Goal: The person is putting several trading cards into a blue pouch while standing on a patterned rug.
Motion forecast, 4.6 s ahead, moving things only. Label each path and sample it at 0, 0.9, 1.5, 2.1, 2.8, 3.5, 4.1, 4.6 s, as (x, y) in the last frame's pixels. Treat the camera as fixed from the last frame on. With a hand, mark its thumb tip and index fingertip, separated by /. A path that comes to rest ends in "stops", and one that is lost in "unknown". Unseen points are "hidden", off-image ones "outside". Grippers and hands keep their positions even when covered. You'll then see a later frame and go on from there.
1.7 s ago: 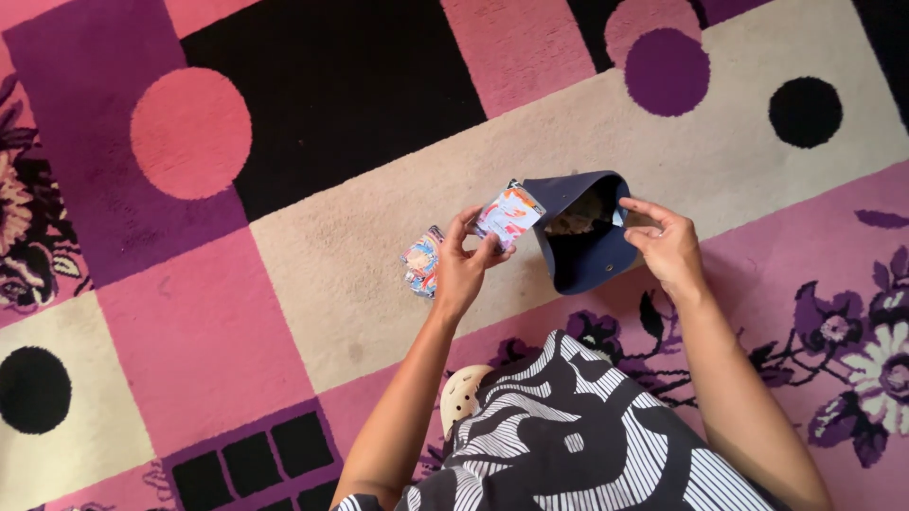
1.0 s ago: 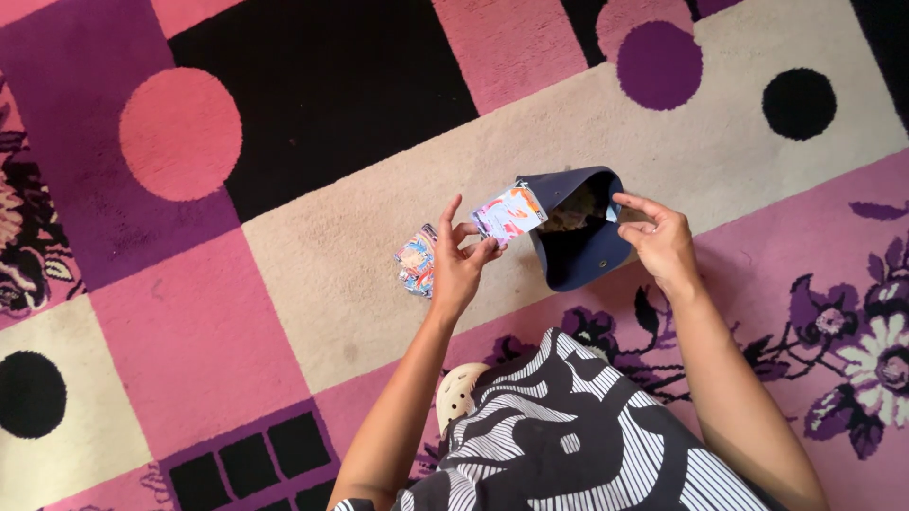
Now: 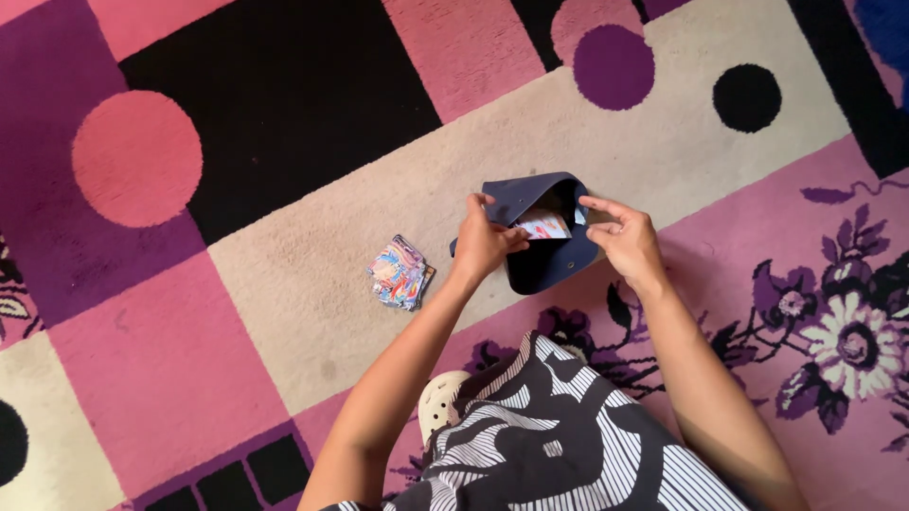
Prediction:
navy blue pouch: (545, 233) (539, 232) (520, 232) (519, 236) (519, 234) (519, 232) (524, 233) (524, 238)
pink and blue trading card: (395, 268) (395, 268) (395, 268) (395, 268) (402, 274) (377, 239) (436, 227) (466, 230)
left hand: (521, 230)/(491, 203) (490, 235)/(490, 253) (455, 237)/(464, 251) (391, 270)/(376, 253) (402, 270)/(388, 268) (394, 253)/(370, 219) (434, 247)/(439, 243) (454, 254)/(458, 238)
right hand: (588, 232)/(582, 199) (587, 235)/(575, 197) (571, 231)/(556, 198) stops

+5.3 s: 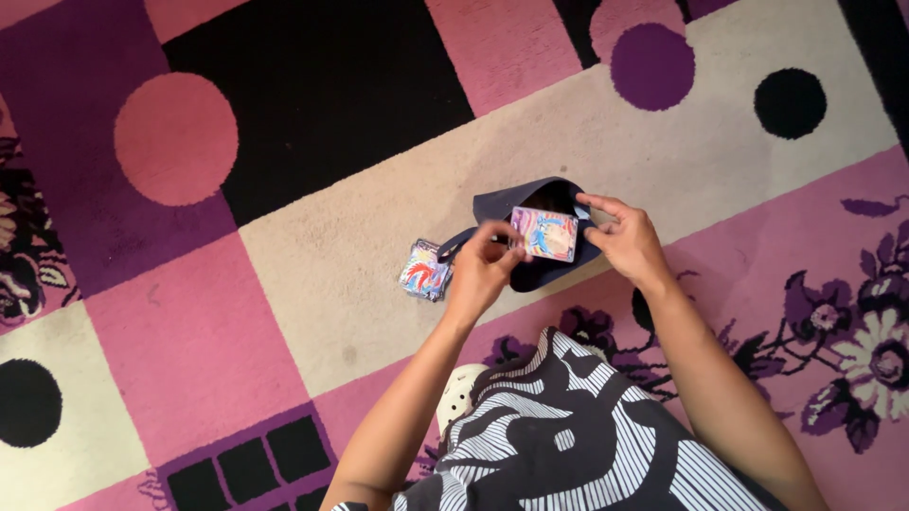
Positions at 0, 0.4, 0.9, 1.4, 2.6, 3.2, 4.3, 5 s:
light blue trading card with red bird: (423, 273) (423, 273) (423, 273) (423, 273) (411, 254) (416, 215) (498, 237) (540, 233)
left hand: (521, 249)/(517, 238) (522, 240)/(526, 235) (515, 233)/(517, 225) (430, 285)/(402, 261) (403, 242)/(405, 246) (434, 240)/(434, 207) (486, 263)/(490, 223) (512, 229)/(495, 207)

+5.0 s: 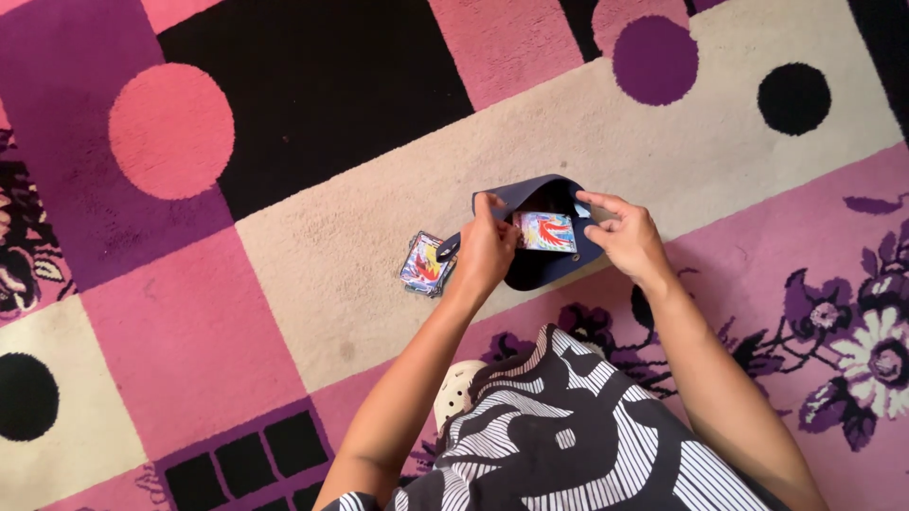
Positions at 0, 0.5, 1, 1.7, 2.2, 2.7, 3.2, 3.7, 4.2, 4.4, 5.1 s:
red and yellow trading card: (425, 261) (425, 261) (425, 261) (419, 259) (402, 238) (411, 263) (403, 245) (410, 212) (419, 220) (438, 223) (465, 217)
left hand: (514, 226)/(497, 203) (498, 219)/(494, 216) (424, 245)/(414, 234) (431, 280)/(408, 256) (400, 252)/(388, 238) (390, 256)/(393, 248) (401, 214)/(410, 221) (414, 222)/(390, 200) (424, 203)/(430, 206) (450, 213)/(447, 208) (489, 237)/(469, 200)

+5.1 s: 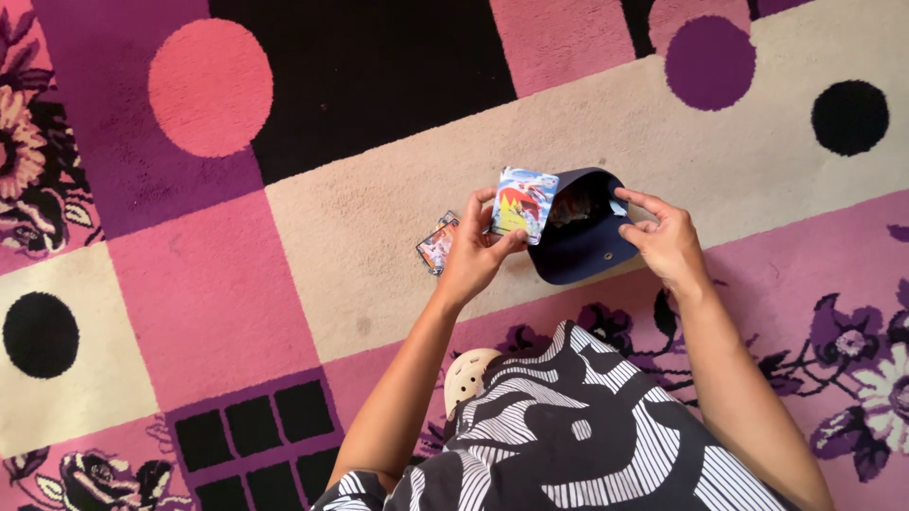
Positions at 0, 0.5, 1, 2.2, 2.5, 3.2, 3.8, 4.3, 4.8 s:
red and yellow trading card: (523, 206) (573, 223) (573, 221) hidden hidden hidden hidden hidden hidden
orange and white trading card with dark border: (438, 247) (438, 247) (438, 247) (438, 247) (439, 248) (424, 211) (467, 203) (477, 204) (570, 221)
left hand: (523, 231)/(506, 192) (549, 228)/(524, 205) (557, 224)/(529, 199) (435, 272)/(415, 241) (435, 265)/(415, 240) (426, 203)/(442, 196) (481, 231)/(475, 193) (489, 231)/(483, 192) (546, 235)/(532, 200)

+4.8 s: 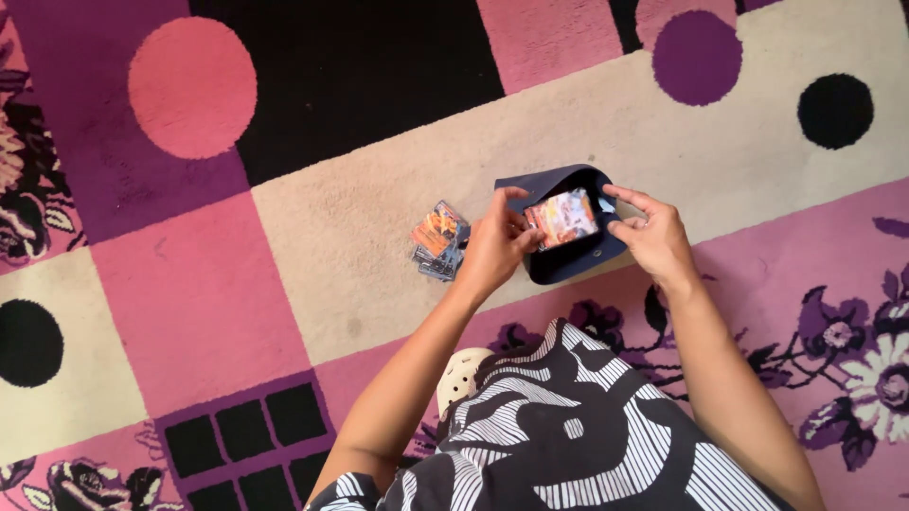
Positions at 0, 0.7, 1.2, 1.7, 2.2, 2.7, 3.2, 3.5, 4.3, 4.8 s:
orange dragon trading card: (439, 229) (439, 229) (439, 229) (439, 229) (435, 228) (458, 189) (473, 187) (476, 189) (564, 236) (558, 215)
left hand: (538, 232)/(524, 197) (541, 207)/(517, 179) (505, 205)/(499, 201) (434, 241)/(417, 220) (440, 244)/(418, 225) (458, 221)/(447, 184) (472, 221)/(459, 179) (473, 223)/(460, 181) (532, 225)/(525, 198) (526, 211)/(508, 188)

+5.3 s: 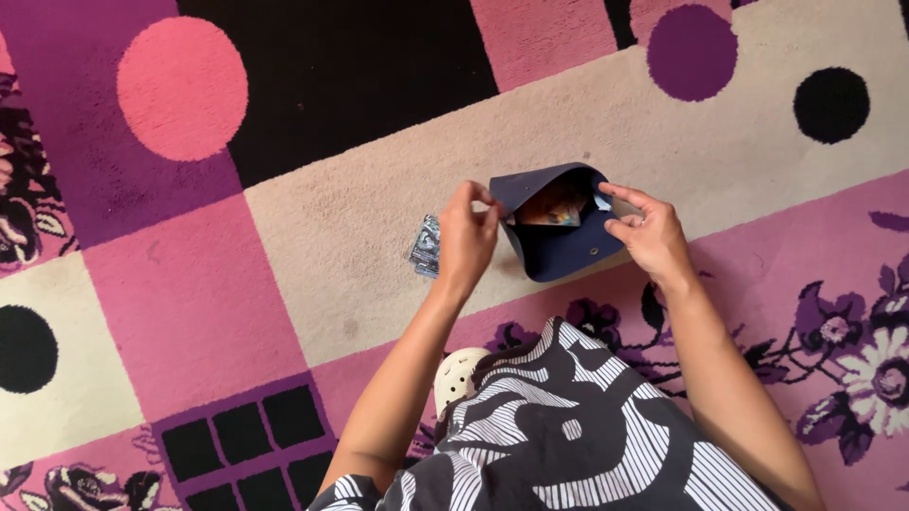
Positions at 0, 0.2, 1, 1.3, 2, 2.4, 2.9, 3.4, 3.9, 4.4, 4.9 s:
dark gray-blue trading card: (428, 241) (428, 241) (436, 240) (438, 210) (477, 187) (488, 192) (548, 224) (556, 217) hidden hidden hidden
left hand: (497, 205)/(488, 199) (485, 213)/(481, 205) (441, 265)/(416, 238) (427, 231)/(417, 217) (474, 219)/(460, 196) (482, 222)/(470, 198) (515, 225)/(513, 204) (529, 213)/(508, 189) (514, 207)/(501, 191) (443, 268)/(406, 247) (427, 249)/(414, 235)

